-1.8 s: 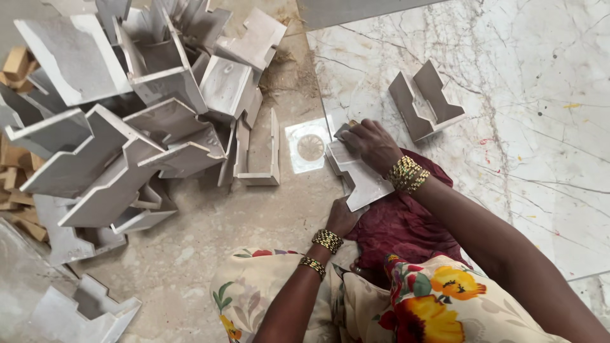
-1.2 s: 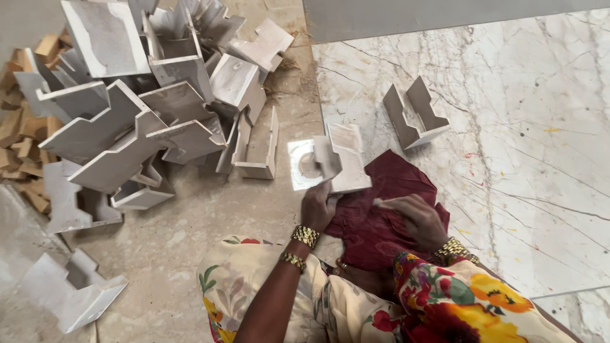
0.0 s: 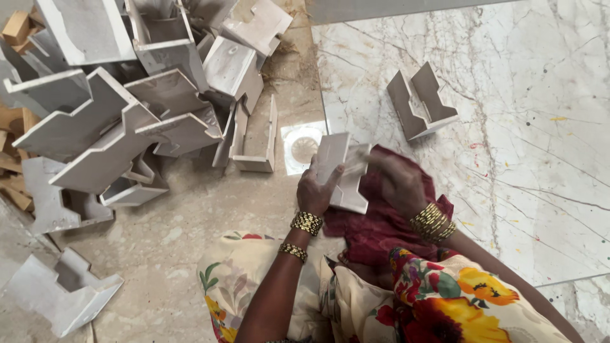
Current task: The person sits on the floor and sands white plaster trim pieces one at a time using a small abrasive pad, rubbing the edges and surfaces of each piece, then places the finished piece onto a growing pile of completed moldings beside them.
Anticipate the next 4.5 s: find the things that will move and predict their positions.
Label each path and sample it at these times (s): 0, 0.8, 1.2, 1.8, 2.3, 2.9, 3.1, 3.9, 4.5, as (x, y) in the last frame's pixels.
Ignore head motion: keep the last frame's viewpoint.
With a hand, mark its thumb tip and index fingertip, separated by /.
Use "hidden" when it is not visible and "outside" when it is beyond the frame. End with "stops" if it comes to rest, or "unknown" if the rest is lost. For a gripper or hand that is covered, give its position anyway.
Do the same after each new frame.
white U-shaped trim piece: (341, 171) (353, 180) (347, 178) (340, 179) (325, 184) (340, 167) (318, 164) (235, 192) (235, 192)
white U-shaped trim piece: (421, 101) (421, 101) (421, 101) (421, 101) (421, 101) (421, 101) (421, 101) (408, 100) (346, 164)
small dark abrasive pad: (360, 157) (362, 194) (349, 193) hidden hidden hidden hidden (398, 129) hidden
left hand: (343, 168)/(311, 155) (350, 191)/(328, 160) (335, 185)/(319, 158) (320, 177)/(314, 166) (300, 171)/(302, 165) (348, 181)/(324, 164) (330, 172)/(317, 167) (313, 146)/(317, 146) (307, 164)/(315, 158)
right hand: (373, 177)/(366, 161) (372, 220)/(353, 217) (368, 204)/(356, 186) (335, 209)/(330, 206) (375, 215)/(350, 203) (364, 207)/(359, 199) (350, 199)/(343, 187) (393, 142)/(394, 121) (352, 196)/(350, 188)

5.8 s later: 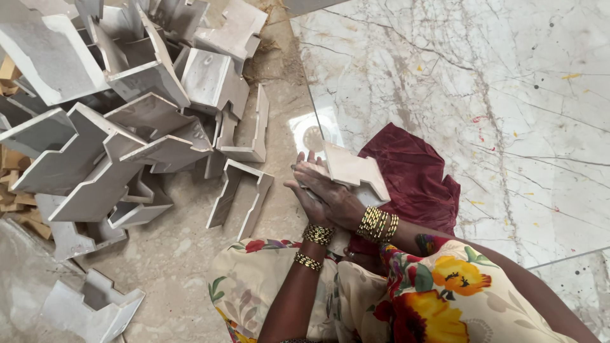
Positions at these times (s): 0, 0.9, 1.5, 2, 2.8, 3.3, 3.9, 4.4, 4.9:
white U-shaped trim piece: (355, 171) (365, 176) (363, 170) (361, 171) (343, 165) (319, 147) (317, 127) (340, 121) (339, 99)
small dark abrasive pad: hidden hidden hidden (364, 187) (383, 186) (369, 145) (374, 142) (386, 119) (361, 64)
left hand: (283, 184)/(300, 154) (357, 168)/(346, 154) (363, 168)/(339, 146) (356, 173)/(338, 144) (288, 155)/(296, 136) (288, 141)/(273, 142) (350, 146)/(335, 136) (329, 122)/(325, 120) (326, 86)/(323, 91)
right hand: (317, 198)/(301, 177) (359, 197)/(349, 185) (356, 195)/(348, 178) (368, 203)/(366, 186) (408, 190)/(385, 183) (382, 149)/(374, 141) (385, 144)/(376, 136) (398, 124)/(388, 115) (371, 65)/(361, 65)

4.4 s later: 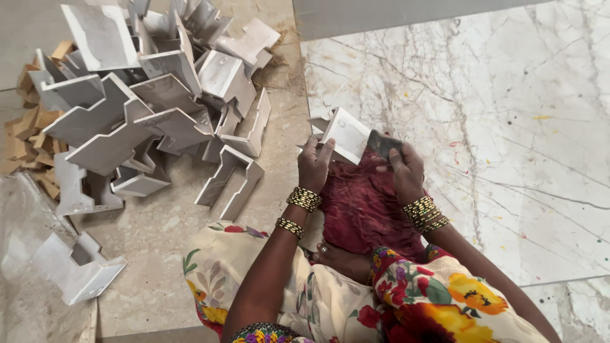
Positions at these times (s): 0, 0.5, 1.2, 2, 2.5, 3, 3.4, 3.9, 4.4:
white U-shaped trim piece: (338, 136) (339, 114) (335, 82) (351, 129) (324, 149) (319, 157) (316, 155) (321, 144) (322, 151)
small dark abrasive pad: (383, 145) (365, 94) (364, 50) (381, 118) (369, 142) (362, 160) (358, 158) (368, 180) (361, 215)
maroon cloth: (367, 198) (367, 198) (367, 198) (367, 198) (367, 198) (367, 198) (367, 198) (367, 198) (360, 247)
left hand: (331, 141)/(328, 139) (332, 108)/(328, 112) (331, 69)/(322, 68) (359, 116)/(350, 116) (352, 160)/(343, 156) (354, 143)/(342, 149) (346, 143)/(339, 150) (359, 122)/(345, 133) (367, 134)/(346, 136)
right hand: (393, 150)/(385, 141) (373, 95)/(365, 95) (369, 51)/(373, 58) (380, 115)/(375, 110) (371, 143)/(371, 131) (358, 165)/(360, 165) (362, 164)/(358, 160) (373, 178)/(369, 173) (366, 219)/(362, 221)

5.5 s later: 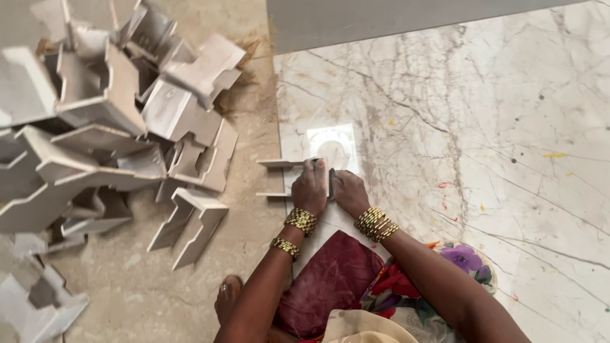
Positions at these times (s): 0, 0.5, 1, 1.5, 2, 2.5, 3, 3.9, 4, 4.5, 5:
white U-shaped trim piece: (294, 178) (295, 173) (303, 170) (308, 176) (314, 183) (311, 180) (311, 179) (328, 174) (330, 172) (331, 160) (349, 171)
small dark abrasive pad: (332, 183) (338, 166) (322, 158) (326, 177) (330, 193) (327, 192) (332, 193) (345, 194) (339, 197) (337, 180) (349, 213)
left hand: (320, 162)/(315, 161) (321, 156)/(317, 157) (319, 151)/(316, 156) (335, 190)/(333, 172) (333, 198)/(333, 190) (325, 199)/(329, 190) (327, 203)/(334, 192) (338, 205)/(350, 189) (329, 208)/(343, 191) (333, 192)/(334, 174) (343, 219)/(353, 203)
right hand: (333, 177)/(334, 182) (343, 167)/(343, 170) (345, 161)/(341, 146) (334, 160)/(342, 148) (339, 169)/(336, 155) (337, 169)/(334, 156) (337, 173)/(335, 154) (357, 162)/(353, 146) (356, 158)/(355, 145) (346, 163)/(341, 164) (347, 159)/(341, 143)

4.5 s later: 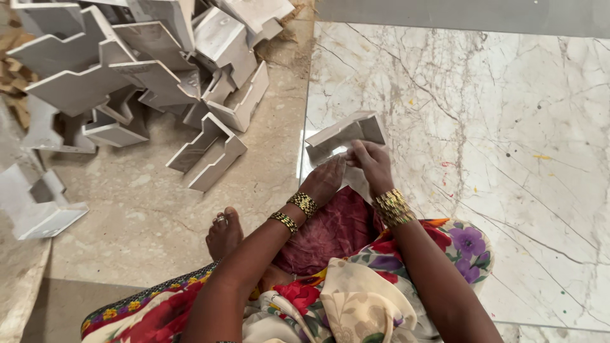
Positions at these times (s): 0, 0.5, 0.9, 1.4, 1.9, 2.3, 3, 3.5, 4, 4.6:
white U-shaped trim piece: (344, 137) (358, 151) (360, 161) (368, 156) (364, 154) (355, 164) (339, 159) (354, 131) (349, 143) (342, 148)
small dark abrasive pad: (343, 160) (354, 186) hidden hidden hidden hidden hidden (294, 117) hidden hidden
left hand: (338, 171)/(342, 154) (347, 191)/(360, 178) (338, 187)/(353, 167) (359, 197)/(376, 177) (342, 193)/(357, 172) (325, 173)/(329, 150) (350, 152)/(356, 132) (290, 129)/(291, 118) (330, 151)/(337, 132) (324, 123)/(334, 103)
right hand: (358, 142)/(352, 144) (360, 139)/(355, 125) (392, 132)/(353, 129) (411, 130)/(363, 127) (406, 129)/(356, 124) (389, 130)/(339, 135) (326, 171)/(325, 159) (341, 162)/(342, 145) (342, 167)/(340, 156) (330, 175)/(328, 163)

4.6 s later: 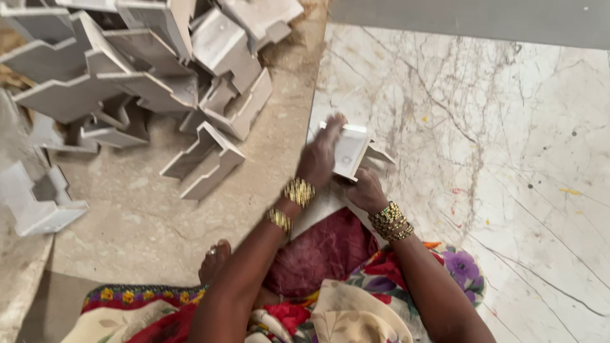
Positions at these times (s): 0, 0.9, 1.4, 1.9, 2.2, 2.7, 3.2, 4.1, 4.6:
white U-shaped trim piece: (353, 154) (362, 170) (358, 163) (360, 160) (365, 162) (365, 166) (371, 158) (376, 152) (375, 146)
small dark abrasive pad: hidden (350, 135) hidden hidden hidden (326, 158) hidden hidden hidden
left hand: (334, 129)/(345, 108) (349, 140)/(349, 120) (360, 152)/(373, 128) (383, 163)/(389, 128) (320, 153)/(325, 134) (323, 162)/(325, 156) (329, 184)/(336, 158) (379, 189)/(369, 152) (384, 220)/(372, 172)
right hand: (338, 181)/(337, 169) (363, 178)/(352, 177) (349, 176)/(346, 177) (359, 164)/(364, 147) (355, 172)/(348, 156) (380, 140)/(354, 144) (403, 141)/(362, 133) (391, 150)/(352, 140) (406, 146)/(362, 134)

